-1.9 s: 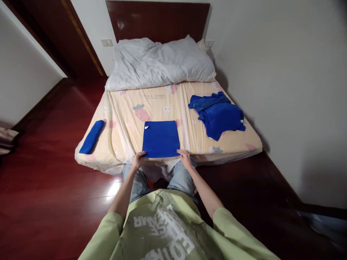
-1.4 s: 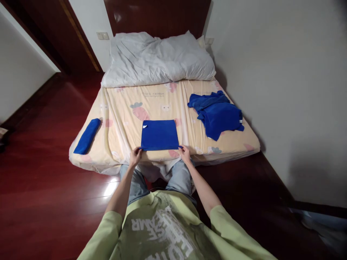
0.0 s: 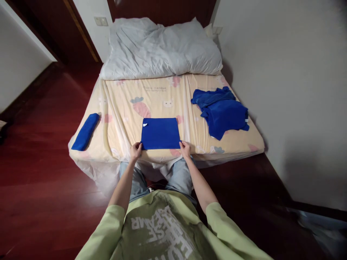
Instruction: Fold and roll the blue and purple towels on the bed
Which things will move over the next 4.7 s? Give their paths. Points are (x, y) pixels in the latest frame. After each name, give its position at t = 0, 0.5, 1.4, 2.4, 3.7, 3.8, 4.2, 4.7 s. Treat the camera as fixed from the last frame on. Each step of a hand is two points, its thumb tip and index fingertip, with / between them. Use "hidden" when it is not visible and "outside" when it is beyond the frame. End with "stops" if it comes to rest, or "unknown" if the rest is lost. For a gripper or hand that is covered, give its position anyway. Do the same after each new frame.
blue towel with white tag: (160, 134) (160, 133) (160, 134) (159, 141) stops
left hand: (142, 143)/(142, 144) (142, 144)/(141, 145) (142, 147)/(146, 147) (136, 157)/(142, 151) (139, 148)/(139, 149) stops
right hand: (180, 142)/(179, 143) (180, 143)/(180, 143) (180, 145)/(177, 145) (181, 156)/(174, 151) (178, 145)/(177, 147) stops

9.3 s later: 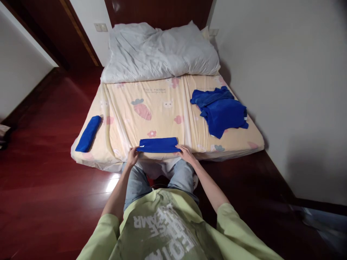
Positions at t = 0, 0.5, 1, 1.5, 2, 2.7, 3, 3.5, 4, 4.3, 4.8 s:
blue towel with white tag: (159, 145) (158, 143) (158, 142) (159, 142) (159, 142) (148, 146) (116, 142) (101, 137) (98, 135) stops
left hand: (139, 152)/(140, 147) (139, 143)/(140, 146) (140, 141)/(139, 143) (140, 142)/(138, 141) (143, 147)/(146, 140) (130, 159)/(135, 154) (103, 162)/(106, 155) (92, 155)/(95, 147) (99, 154)/(96, 144) (136, 176)/(142, 170) (149, 174)/(152, 173)
right hand: (179, 152)/(174, 148) (177, 142)/(177, 144) (176, 139)/(176, 143) (175, 140)/(176, 142) (175, 146)/(174, 140) (168, 137)/(162, 135) (125, 122)/(121, 123) (102, 119)/(100, 122) (107, 125)/(101, 123) (142, 136)/(139, 130) (213, 133)/(213, 130)

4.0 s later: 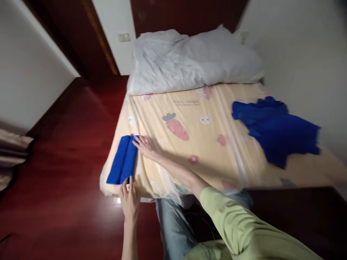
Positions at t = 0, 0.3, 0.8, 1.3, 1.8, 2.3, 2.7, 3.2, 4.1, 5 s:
blue towel with white tag: (286, 135) (286, 135) (286, 135) (284, 131) outside outside outside outside (255, 156) (249, 167)
left hand: (136, 189)/(133, 176) (183, 220)/(188, 210) (197, 216)/(198, 213) (213, 232)/(216, 228) (210, 228)/(212, 227) (212, 224)/(214, 225) (313, 227)/(298, 211) (248, 189)/(252, 184) (151, 164)/(134, 158) (146, 173)/(144, 163)
right hand: (141, 147)/(133, 144) (187, 164)/(183, 156) (282, 163)/(278, 157) (305, 152)/(301, 145) outside unknown

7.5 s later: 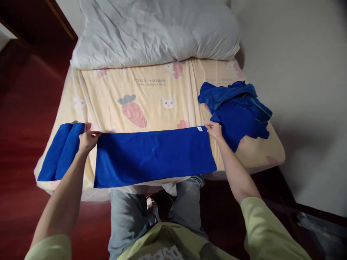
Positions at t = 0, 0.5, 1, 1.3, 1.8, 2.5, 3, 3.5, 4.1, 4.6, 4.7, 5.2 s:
blue towel with white tag: (156, 155) (155, 149) (155, 150) (155, 150) (155, 150) (155, 150) (155, 150) (156, 151) (157, 150) stops
right hand: (204, 127)/(204, 127) (201, 125)/(201, 121) (192, 130)/(195, 122) (193, 151)/(196, 141) (203, 157)/(207, 149) (168, 186)/(168, 180) (163, 175)/(159, 174) (163, 169)/(160, 165) (162, 169)/(160, 166) stops

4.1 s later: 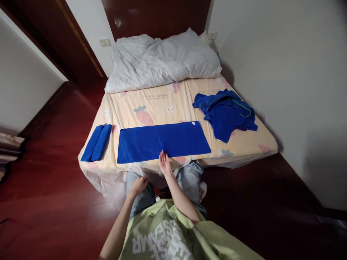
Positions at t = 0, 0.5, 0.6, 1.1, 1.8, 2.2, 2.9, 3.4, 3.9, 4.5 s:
blue towel with white tag: (162, 142) (162, 141) (162, 142) (163, 141) (162, 140) (165, 132) (164, 111) (160, 114) (162, 113) (162, 134)
left hand: (147, 178)/(149, 180) (159, 130)/(160, 129) (160, 127)/(160, 126) (163, 126)/(161, 127) (163, 121)/(162, 125) (161, 107)/(158, 113) (122, 73)/(124, 86) (114, 81)/(114, 90) (114, 87)/(115, 93) (126, 112)/(123, 115)
right hand: (166, 154)/(165, 151) (166, 155)/(164, 153) (166, 155)/(163, 153) (167, 155)/(164, 153) (167, 154)/(163, 152) (179, 145)/(174, 148) (208, 86)/(208, 98) (203, 81)/(203, 90) (208, 83)/(207, 91) (190, 102)/(195, 106)

